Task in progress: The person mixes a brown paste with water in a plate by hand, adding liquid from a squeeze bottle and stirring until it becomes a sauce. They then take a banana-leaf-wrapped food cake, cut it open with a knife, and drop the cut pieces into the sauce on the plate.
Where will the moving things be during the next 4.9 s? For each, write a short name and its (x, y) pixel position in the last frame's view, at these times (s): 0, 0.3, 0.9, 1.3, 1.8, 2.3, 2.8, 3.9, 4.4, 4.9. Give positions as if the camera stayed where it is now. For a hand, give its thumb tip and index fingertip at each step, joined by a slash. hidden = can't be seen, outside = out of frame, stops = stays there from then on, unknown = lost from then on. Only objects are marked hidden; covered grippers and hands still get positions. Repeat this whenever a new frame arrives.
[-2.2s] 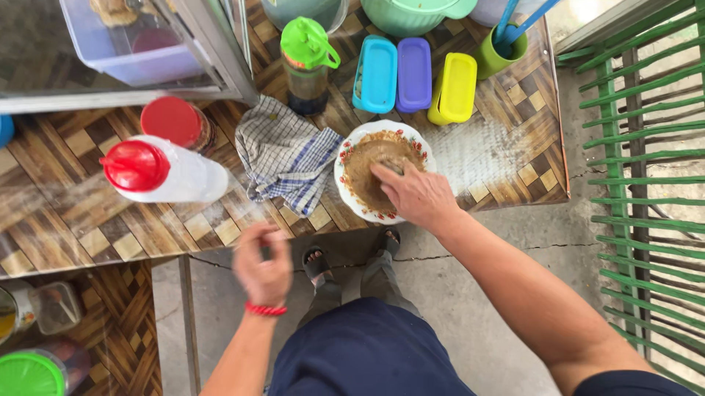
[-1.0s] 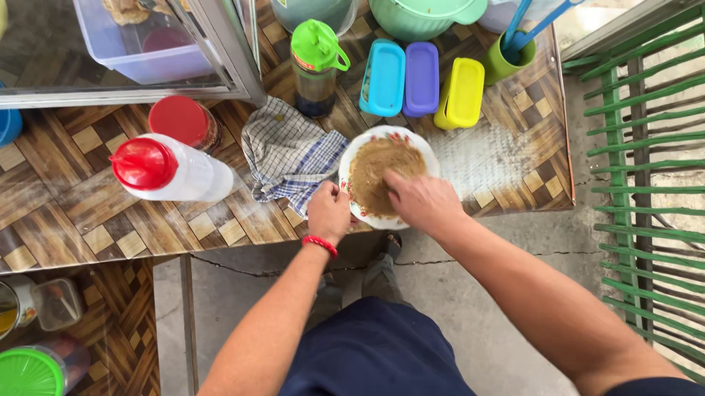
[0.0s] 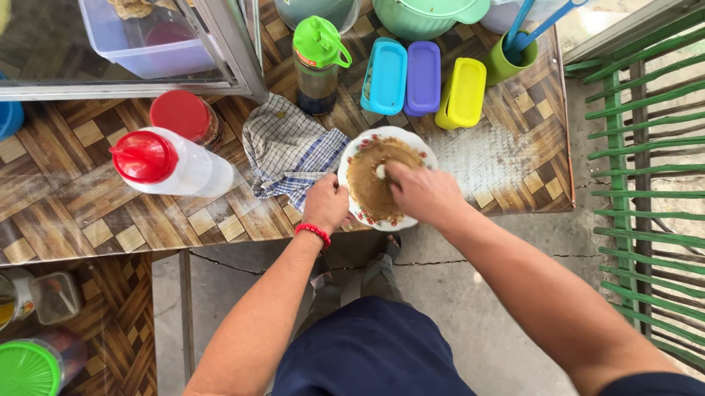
stone pestle: (392, 176) (390, 178) (388, 180) (384, 176) (386, 186) (381, 167) (370, 199) (386, 180) (362, 179) (374, 174)
left hand: (342, 187)/(345, 190) (343, 193)/(345, 197) (339, 160)/(342, 165) (338, 183)/(337, 188) (346, 205)/(351, 208) (335, 179)/(337, 176) (330, 167)/(332, 167) (340, 195)/(338, 201) (332, 165)/(331, 166) (331, 183)/(330, 192)
right hand: (385, 184)/(384, 172) (384, 187)/(380, 172) (383, 186)/(378, 170) (381, 188)/(379, 173) (382, 191)/(376, 170) (383, 177)/(381, 161) (368, 215)/(363, 192) (379, 192)/(379, 174) (367, 181)/(359, 163) (373, 184)/(371, 162)

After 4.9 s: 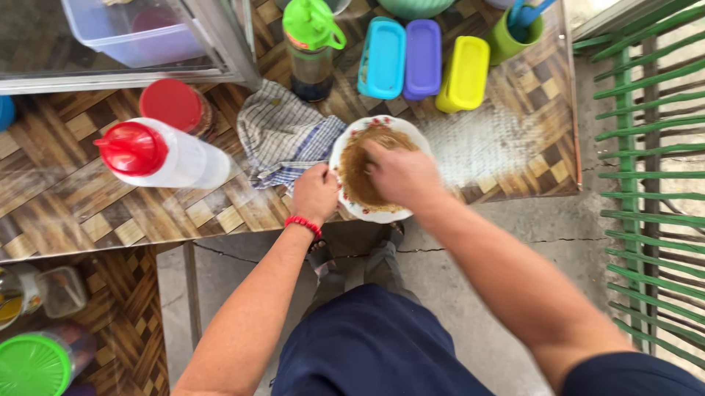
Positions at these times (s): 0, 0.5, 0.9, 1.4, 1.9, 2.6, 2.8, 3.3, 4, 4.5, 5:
stone pestle: (373, 161) (394, 152) (372, 180) (377, 157) (387, 174) (370, 159) (366, 178) (390, 176) (372, 151) (375, 171) (388, 156)
left hand: (331, 171)/(330, 181) (324, 173)/(329, 177) (329, 153)/(333, 151) (335, 144)/(335, 147) (336, 179)/(336, 184) (334, 166)/(336, 171) (329, 171)/(332, 171) (335, 171)/(332, 172) (327, 160)/(329, 158) (345, 197)/(349, 193) (227, 173)/(126, 166)
right hand: (373, 172)/(370, 149) (383, 160)/(382, 139) (371, 187)/(367, 164) (379, 167)/(380, 146) (379, 182)/(375, 166) (373, 164)/(371, 150) (366, 184)/(361, 167) (379, 181)/(373, 166) (376, 157)/(376, 143) (374, 178)/(371, 161) (384, 169)/(381, 143)

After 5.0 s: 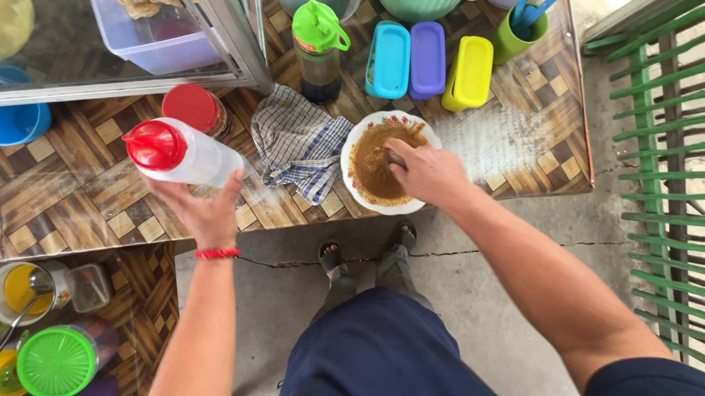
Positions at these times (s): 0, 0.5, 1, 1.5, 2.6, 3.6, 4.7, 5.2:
stone pestle: (397, 156) (390, 153) (411, 164) (397, 173) (384, 156) (386, 165) (391, 165) (387, 176)
squeeze bottle with red cap: (186, 153) (281, 190) (284, 213) (277, 203) (198, 156) stops
left hand: (242, 174)/(148, 167) (293, 208)/(262, 160) (304, 225)/(308, 179) (296, 214)/(290, 167) (327, 173)/(330, 155) (351, 156)/(350, 159) (345, 180)/(344, 180) (347, 150)/(347, 152)
right hand: (393, 168)/(390, 143) (395, 161)/(388, 139) (407, 173)/(409, 149) (395, 186)/(391, 163) (391, 160)/(388, 149) (392, 169)/(393, 159) (390, 176)/(388, 157) (389, 180)/(388, 166)

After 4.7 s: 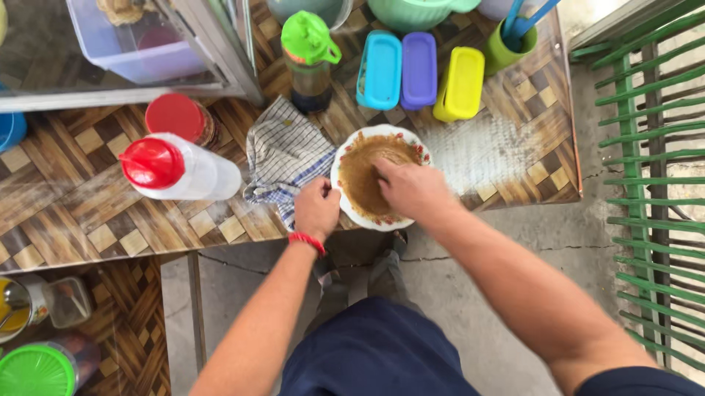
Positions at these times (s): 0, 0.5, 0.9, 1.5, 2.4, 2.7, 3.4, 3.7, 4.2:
stone pestle: (382, 174) (378, 184) (391, 175) (397, 153) (378, 175) (382, 160) (386, 185) (384, 164) (431, 139)
left hand: (336, 188)/(334, 188) (337, 158)/(338, 160) (339, 194)/(343, 198) (325, 167)/(325, 170) (347, 205)/(348, 210) (324, 159)/(322, 162) (341, 198)/(344, 199) (334, 181)/(331, 177) (280, 195)/(281, 183)
right hand: (381, 185)/(379, 166) (381, 189)/(379, 175) (382, 184)/(384, 169) (390, 163)/(388, 145) (382, 179)/(378, 167) (388, 166)/(385, 147) (385, 193)/(377, 169) (386, 171)/(384, 147) (422, 162)/(427, 120)

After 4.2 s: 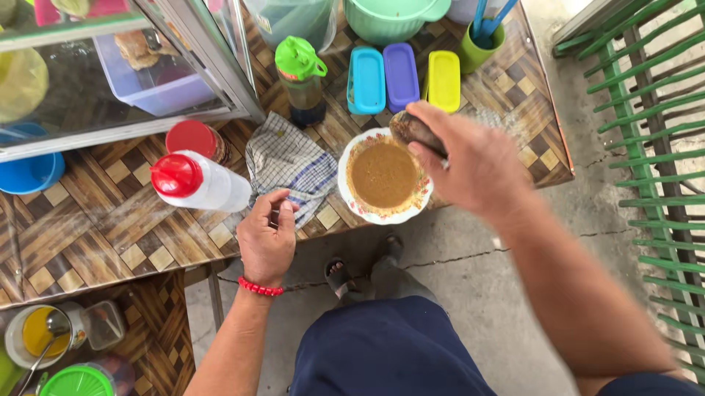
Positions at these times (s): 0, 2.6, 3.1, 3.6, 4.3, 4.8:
squeeze bottle with red cap: (202, 184) (202, 184) (202, 184) (202, 184) (210, 188) (447, 177)

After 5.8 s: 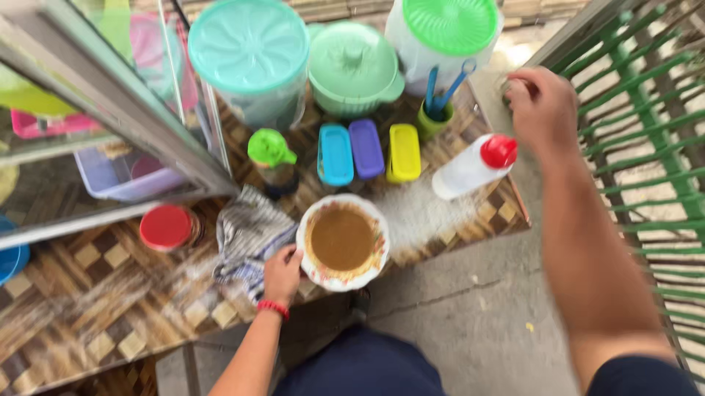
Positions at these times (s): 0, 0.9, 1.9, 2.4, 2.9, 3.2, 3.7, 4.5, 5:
blue spatula with loop handle: (453, 88) (475, 137) (397, 206) (372, 208) (381, 252) (375, 249) (380, 248) stops
left hand: (301, 250)/(305, 247) (368, 258)/(369, 242) (306, 235)/(306, 236) (306, 226)/(306, 227) (302, 250)/(306, 251) (316, 206)/(317, 199) (318, 214)/(318, 216) (312, 233)/(313, 237) (311, 245)/(317, 250)
right hand: (506, 90)/(506, 85) (545, 152)/(544, 173) (399, 212)/(411, 209) (384, 208)/(389, 209) (386, 261)/(396, 265) stops

